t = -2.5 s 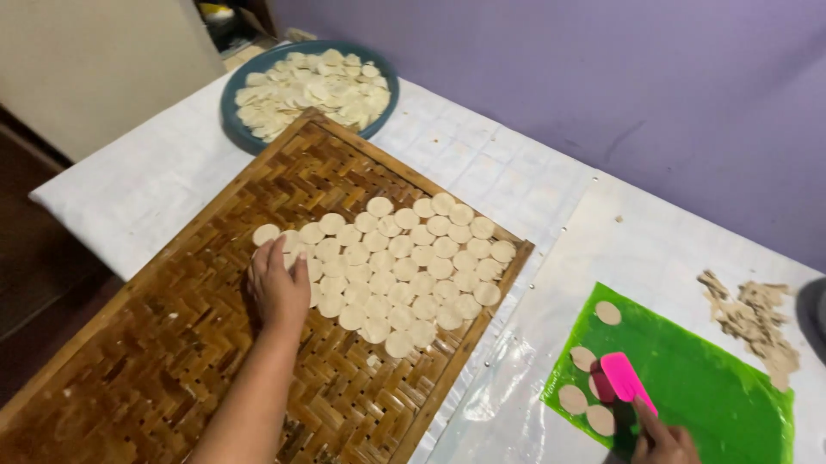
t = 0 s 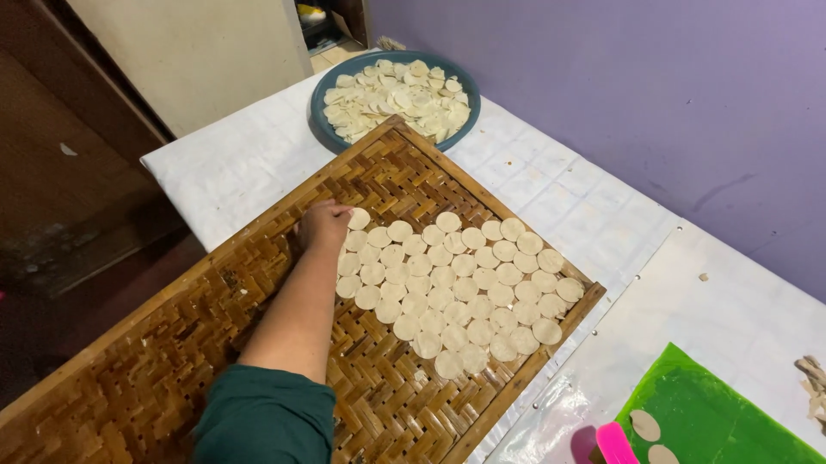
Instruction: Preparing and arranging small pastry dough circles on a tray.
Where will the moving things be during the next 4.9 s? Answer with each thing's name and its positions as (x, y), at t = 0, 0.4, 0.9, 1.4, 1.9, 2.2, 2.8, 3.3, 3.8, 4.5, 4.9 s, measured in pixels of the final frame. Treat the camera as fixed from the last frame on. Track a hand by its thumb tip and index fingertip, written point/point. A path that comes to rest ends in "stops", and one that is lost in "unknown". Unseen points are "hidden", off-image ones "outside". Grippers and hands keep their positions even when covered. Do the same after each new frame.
small dough circle: (357, 218) (372, 226) stops
small dough circle: outside outside outside outside (531, 458) (498, 407) (507, 377) (506, 380) stops
small dough circle: (662, 456) (662, 456) (662, 456) (662, 456) (662, 456) (662, 456) (662, 456) (662, 456) outside (540, 434) (535, 380)
left hand: (351, 215)/(352, 213) (366, 224)/(349, 196) (521, 439)/(522, 395) outside outside/(536, 463) (510, 423)/(509, 416) (505, 383)/(505, 368) (504, 386)/(503, 370) (549, 450)/(555, 433) (548, 425)/(547, 423) (543, 377)/(545, 371)

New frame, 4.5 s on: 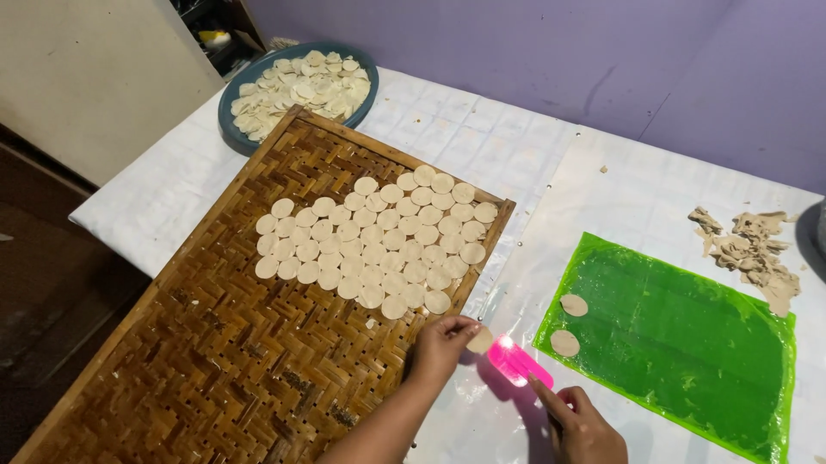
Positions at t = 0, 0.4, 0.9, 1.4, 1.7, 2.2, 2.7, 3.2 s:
pink spatula: (515, 362) (544, 362) (617, 379) (586, 360) (532, 363) (523, 363) (554, 351) (603, 334)
small dough circle: (479, 340) (463, 296) (457, 292) (450, 281) stops
small dough circle: (564, 343) (564, 343) (564, 343) (564, 342) (506, 350) (442, 333) (419, 317) (421, 318)
left hand: (477, 328)/(478, 327) (463, 290)/(466, 286) (460, 299)/(452, 271) (496, 352)/(498, 334) (485, 345)/(494, 350) (443, 332)/(442, 327) (410, 314)/(412, 306) (421, 318)/(418, 297)
right hand: (551, 420)/(533, 377) (579, 422)/(565, 380) (647, 427)/(630, 401) (619, 406)/(599, 377) (570, 419)/(551, 374) (561, 417)/(543, 376) (586, 407)/(577, 372) (631, 367)/(612, 348)

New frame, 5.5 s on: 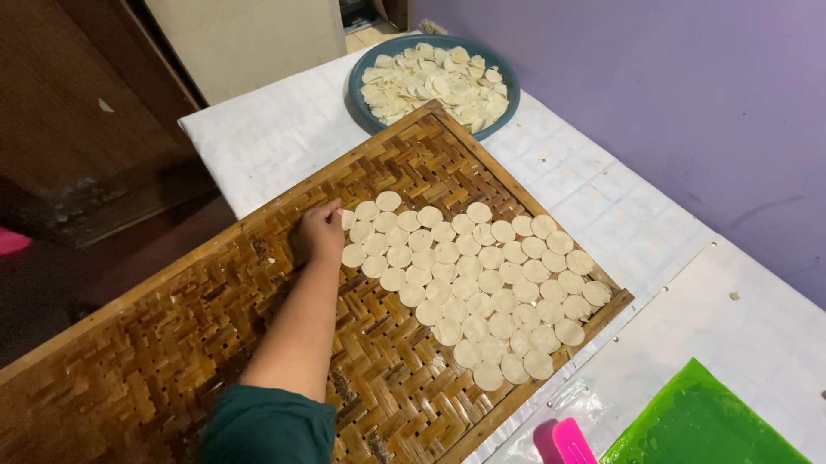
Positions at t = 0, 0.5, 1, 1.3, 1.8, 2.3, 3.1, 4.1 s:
small dough circle: (345, 219) (369, 226) (369, 226) hidden hidden hidden hidden hidden
left hand: (339, 210)/(335, 202) (550, 396)/(559, 363) (579, 424)/(570, 379) (574, 428)/(565, 379) (493, 429)/(493, 407) (493, 451)/(493, 414) (507, 448)/(508, 417) outside

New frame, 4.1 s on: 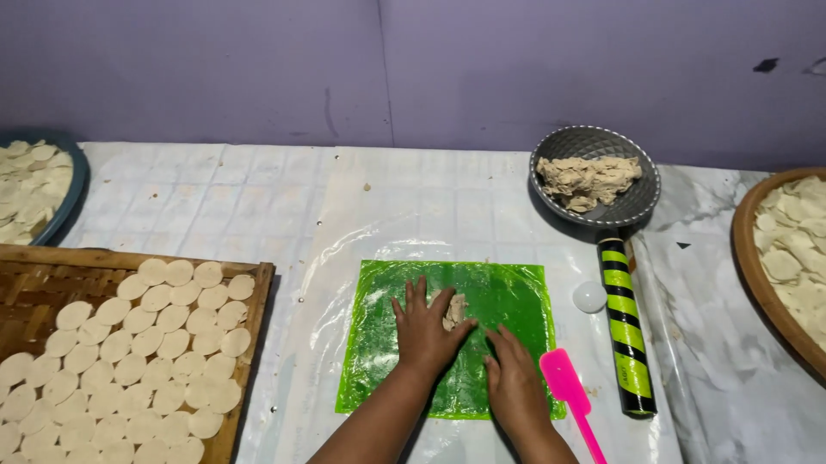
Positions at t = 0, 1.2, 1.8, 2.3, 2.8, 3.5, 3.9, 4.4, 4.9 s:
green and black striped rolling pin: (625, 325) (494, 311) (428, 314) (425, 335) (431, 304) (429, 325) (427, 364) (432, 317) (431, 326)
beige dough scraps: (453, 312) (433, 317) (429, 329) (431, 320) (434, 322) (432, 312) (432, 329) (432, 337) (433, 343)
left hand: (475, 321)/(452, 280) (382, 268)/(347, 232) (383, 294)/(375, 266) (389, 328)/(386, 304) (396, 273)/(385, 247) (393, 305)/(385, 273) (397, 368)/(387, 329) (399, 281)/(390, 261) (399, 306)/(389, 275)
right hand: (490, 359)/(494, 330) (526, 359)/(535, 312) (459, 287)/(472, 265) (457, 344)/(484, 304) (463, 273)/(470, 247) (458, 295)/(469, 266) (462, 368)/(484, 321) (452, 277)/(464, 247) (451, 295)/(462, 263)

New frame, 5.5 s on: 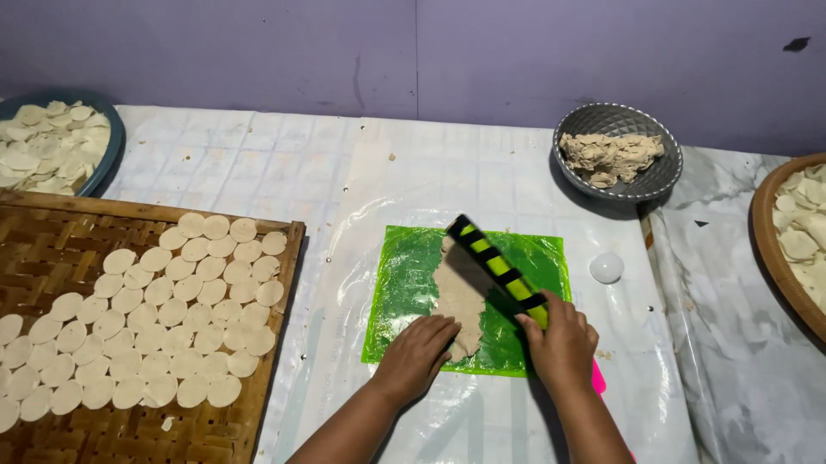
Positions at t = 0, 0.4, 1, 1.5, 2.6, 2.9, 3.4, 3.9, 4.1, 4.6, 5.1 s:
green and black striped rolling pin: (501, 273) (535, 269) (462, 322) (459, 291) (460, 314) (458, 290) (464, 304) (462, 331) (465, 340) (465, 355) (461, 319)
beige dough scraps: (458, 296) (461, 283) (462, 282) (459, 273) (460, 292) (459, 305) (462, 287) (463, 294) stops
left hand: (449, 356)/(456, 322) (460, 311)/(459, 309) (429, 295)/(429, 276) (426, 243)/(414, 217) (425, 286)/(419, 263) (430, 244)/(415, 219) (426, 270)/(422, 244) (428, 321)/(421, 292) (427, 341)/(422, 306) (425, 339)/(421, 314) (428, 278)/(419, 248)
right hand: (520, 322)/(543, 292) (548, 321)/(574, 297) (483, 342)/(493, 295) (482, 255)/(488, 234) (483, 300)/(498, 270) (477, 250)/(489, 223) (485, 274)/(501, 251) (484, 329)/(511, 292) (485, 350)/(515, 308) (501, 358)/(512, 332) (488, 283)/(492, 256)

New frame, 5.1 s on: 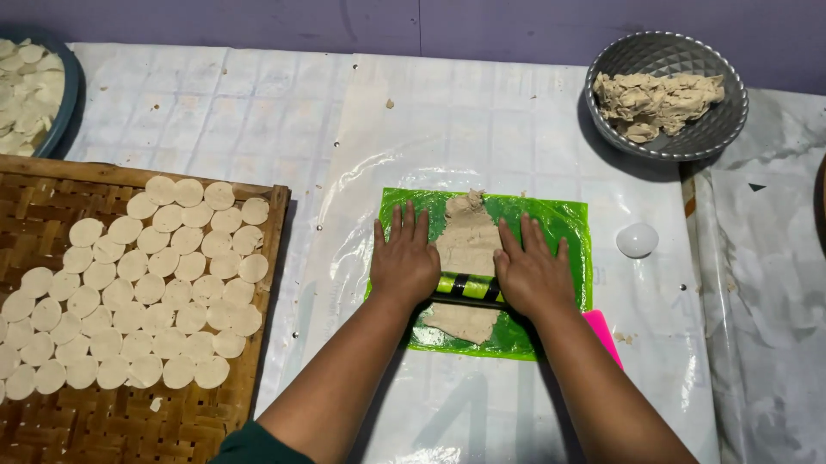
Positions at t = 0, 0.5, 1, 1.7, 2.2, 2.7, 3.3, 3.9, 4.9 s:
green and black striped rolling pin: (467, 289) (465, 312) (466, 345) (465, 355) (467, 317) (468, 307) (465, 240) (462, 261) (470, 217)
beige dough scraps: (467, 264) (470, 267) (472, 272) (470, 277) (470, 278) (470, 280) (465, 279) (463, 285) (466, 279)
left hand: (431, 244)/(422, 209) (427, 288)/(420, 250) (428, 354)/(421, 312) (394, 363)/(413, 327) (439, 282)/(426, 251) (415, 299)/(414, 267) (429, 201)/(417, 174) (431, 239)/(420, 206) (433, 165)/(422, 134)
right hand: (498, 251)/(505, 219) (495, 289)/(509, 252) (493, 359)/(523, 313) (509, 379)/(514, 340) (492, 292)/(511, 257) (511, 315)/(524, 287) (491, 201)/(508, 169) (492, 245)/(510, 212) (485, 164)/(514, 142)

